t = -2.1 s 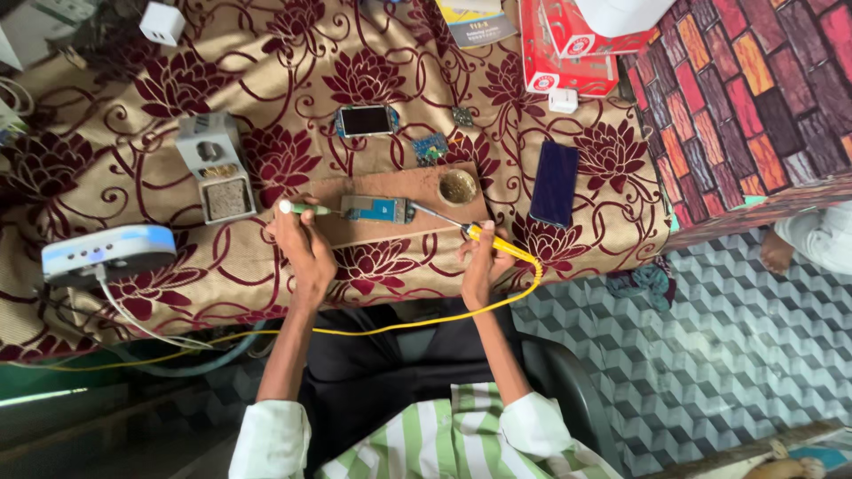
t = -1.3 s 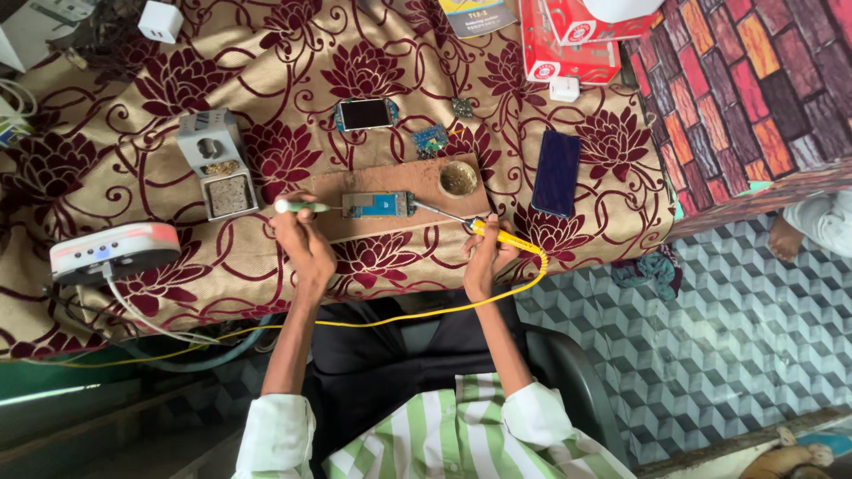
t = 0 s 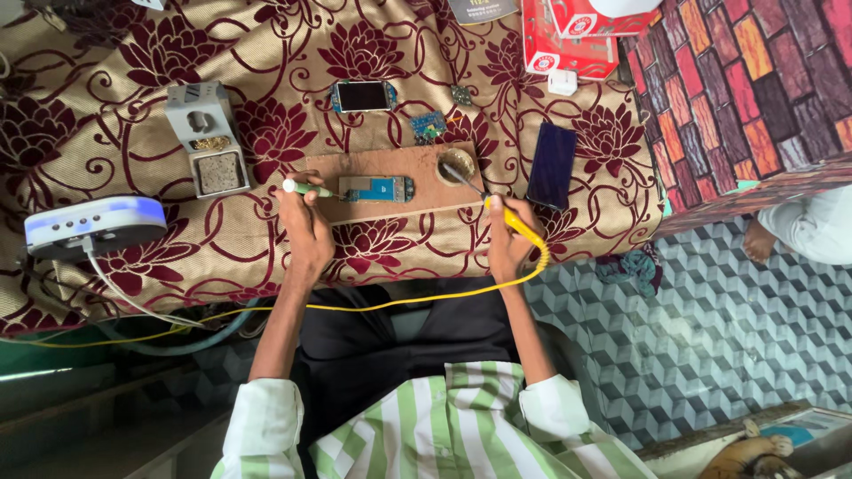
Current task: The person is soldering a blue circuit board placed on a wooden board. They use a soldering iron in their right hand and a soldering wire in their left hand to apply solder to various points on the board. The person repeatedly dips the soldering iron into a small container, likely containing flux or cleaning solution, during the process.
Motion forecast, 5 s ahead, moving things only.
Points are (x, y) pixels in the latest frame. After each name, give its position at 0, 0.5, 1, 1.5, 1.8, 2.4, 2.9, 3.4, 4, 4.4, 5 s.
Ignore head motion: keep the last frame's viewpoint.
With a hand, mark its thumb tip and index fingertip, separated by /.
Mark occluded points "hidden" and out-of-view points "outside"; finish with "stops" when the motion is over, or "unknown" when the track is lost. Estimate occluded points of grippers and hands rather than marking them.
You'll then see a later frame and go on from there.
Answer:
yellow soldering iron: (495, 204) (520, 206) (474, 221) (464, 201) (469, 178) (480, 193) (459, 183) (475, 177) (484, 190) (496, 194) (501, 252)
right hand: (494, 201)/(496, 202) (539, 205)/(523, 210) (486, 213)/(479, 215) (470, 195)/(478, 215) (483, 160)/(495, 164) (494, 179)/(491, 196) (465, 169)/(478, 178) (485, 160)/(486, 172) (491, 177)/(486, 189) (509, 181)/(507, 200) (520, 234)/(500, 267)

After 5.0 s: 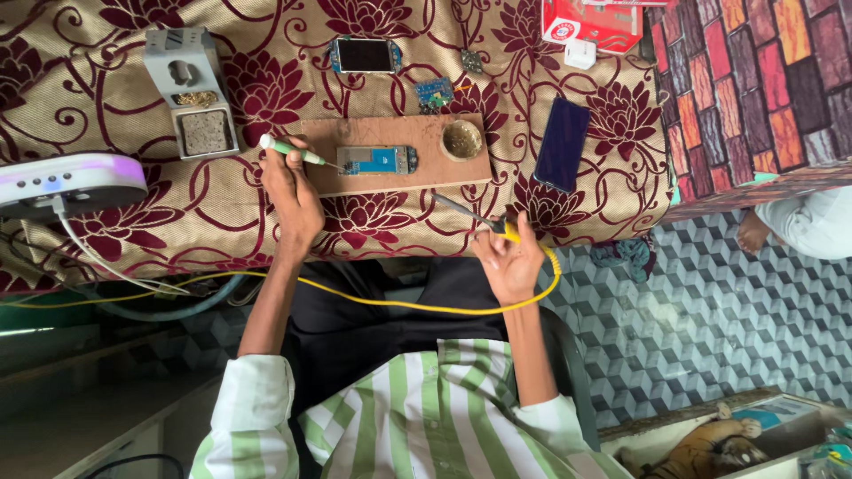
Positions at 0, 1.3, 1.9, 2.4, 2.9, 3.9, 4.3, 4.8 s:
yellow soldering iron: (507, 230) (528, 252) (505, 233) (472, 215) (484, 182) (533, 191) (524, 203) (503, 203)
right hand: (529, 212)/(505, 247) (538, 228)/(529, 265) (520, 231)/(504, 236) (474, 214)/(477, 216) (483, 177)/(507, 195) (528, 219)/(540, 194) (516, 217)/(533, 204) (496, 211)/(515, 202)

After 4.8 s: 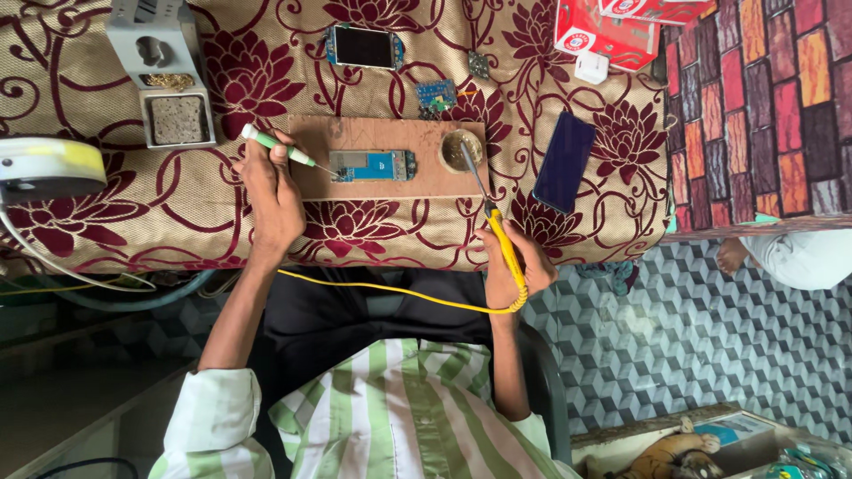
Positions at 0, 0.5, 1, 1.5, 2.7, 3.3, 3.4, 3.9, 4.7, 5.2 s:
yellow soldering iron: (495, 221) (494, 206) (520, 212) (479, 227) (471, 216) (497, 191) (495, 189) (516, 200) (501, 198) (502, 180)
left hand: (276, 141)/(288, 144) (278, 142)/(288, 142) (277, 139)/(288, 139) (276, 136)/(287, 141) (284, 143)/(296, 145) (283, 145)/(294, 145) (281, 144)/(293, 146) (284, 147)/(292, 144) (290, 157)/(299, 154) (280, 147)/(290, 140)
right hand: (487, 229)/(509, 222) (483, 214)/(505, 206) (549, 230)/(533, 208) (476, 237)/(488, 221) (470, 222)/(478, 211) (525, 181)/(504, 190) (526, 179)/(504, 186) (547, 194)/(527, 197) (530, 187)/(508, 195) (537, 167)/(503, 188)

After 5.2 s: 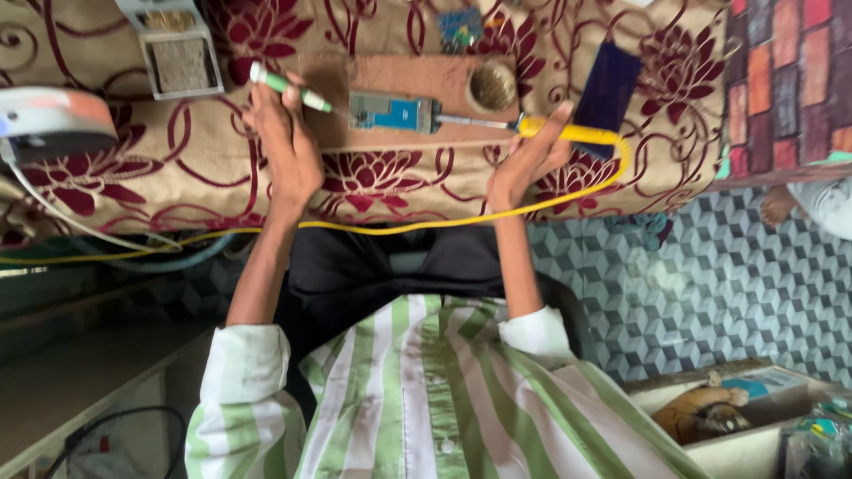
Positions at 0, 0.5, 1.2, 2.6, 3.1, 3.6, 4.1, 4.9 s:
yellow soldering iron: (530, 126) (527, 127) (521, 134) (510, 149) (505, 146) (550, 156) (568, 167) (571, 169)
green and white screwdriver: (294, 90) (294, 93) (295, 97) (291, 90) (288, 89) (277, 85) (287, 92) (275, 91)
blue and grey phone circuit board: (394, 113) (392, 113) (392, 113) (392, 113) (395, 105) (394, 105) (380, 103) (380, 103)
left hand: (291, 91)/(302, 84) (289, 86)/(299, 83) (288, 95)/(297, 87) (286, 86)/(298, 86) (280, 83)/(298, 86) (274, 88)/(284, 83) (284, 102)/(291, 103) (268, 98)/(279, 88)
right hand: (571, 111)/(531, 136) (568, 113)/(532, 127) (561, 120)/(528, 151) (531, 153)/(523, 141) (518, 159)/(520, 141) (578, 173)/(561, 149) (598, 186)/(580, 163) (606, 196)/(577, 166)

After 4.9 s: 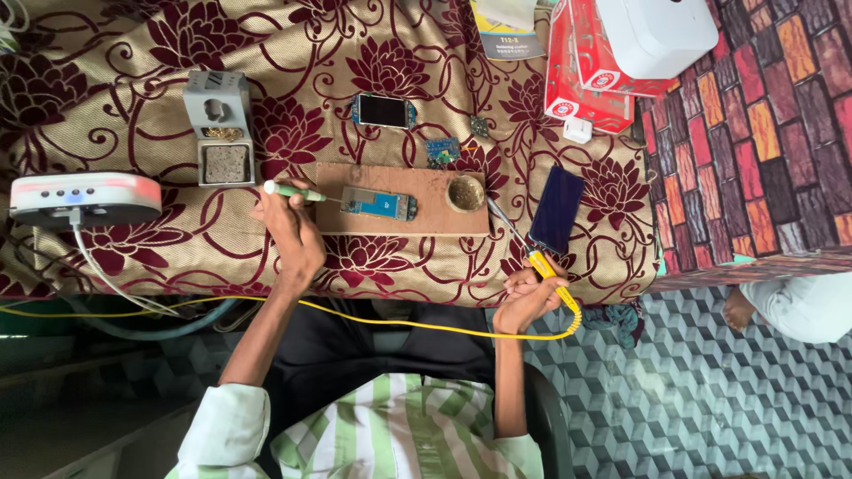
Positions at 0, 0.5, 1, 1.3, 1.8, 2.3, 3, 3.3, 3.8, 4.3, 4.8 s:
yellow soldering iron: (538, 259) (537, 237) (530, 236) (520, 235) (510, 229) (509, 231) (520, 240) (506, 247) (503, 238) (491, 231) (491, 232)
green and white screwdriver: (298, 193) (298, 196) (301, 196) (304, 197) (306, 197) (306, 197) (305, 192) (309, 190) stops
left hand: (292, 198)/(302, 191) (292, 195)/(304, 191) (298, 194)/(308, 194) (303, 197)/(313, 195) (307, 196)/(314, 195) (306, 194)/(313, 192) (304, 193)/(310, 190) (308, 191)/(314, 191) (315, 195)/(322, 190) stops
right hand: (567, 282)/(543, 257) (570, 258)/(546, 237) (568, 256)/(541, 234) (550, 250)/(530, 232) (529, 243)/(517, 228) (527, 239)/(519, 228) (546, 251)/(534, 235) (524, 257)/(512, 243) (526, 239)/(504, 239) (512, 232)/(490, 229) (514, 228)/(500, 236)

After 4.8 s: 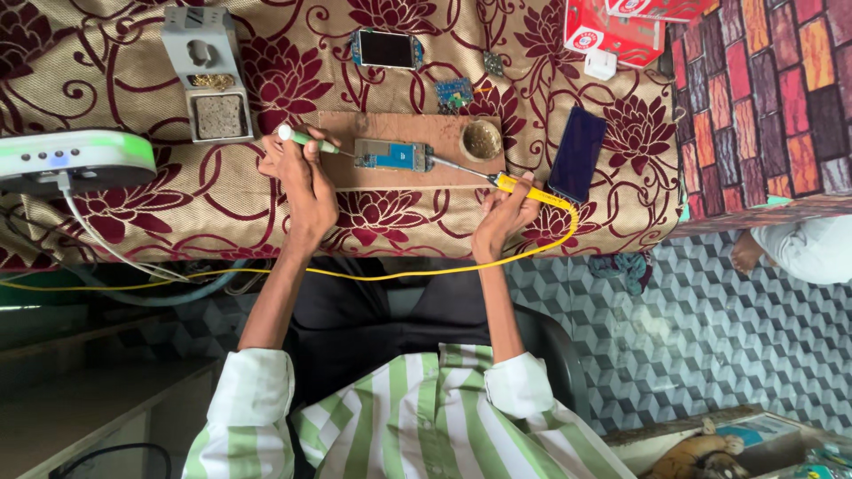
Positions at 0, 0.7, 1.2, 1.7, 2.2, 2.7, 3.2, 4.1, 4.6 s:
yellow soldering iron: (506, 182) (494, 143) (503, 158) (497, 179) (491, 179) (479, 172) (536, 177) (528, 198) (492, 187)
left hand: (311, 137)/(322, 135) (311, 139)/(318, 135) (309, 148)/(310, 132) (308, 150)/(313, 142) (296, 152)/(293, 135) (300, 150)/(303, 140) (299, 145)/(300, 132) (305, 148)/(310, 136) (318, 156)/(321, 141)
right hand: (531, 177)/(515, 186) (507, 107)/(502, 139) (523, 136)/(516, 170) (515, 162)/(514, 197) (507, 159)/(509, 196) (484, 165)/(488, 186) (554, 182)/(548, 182) (581, 207)/(545, 201) (530, 190)/(510, 200)

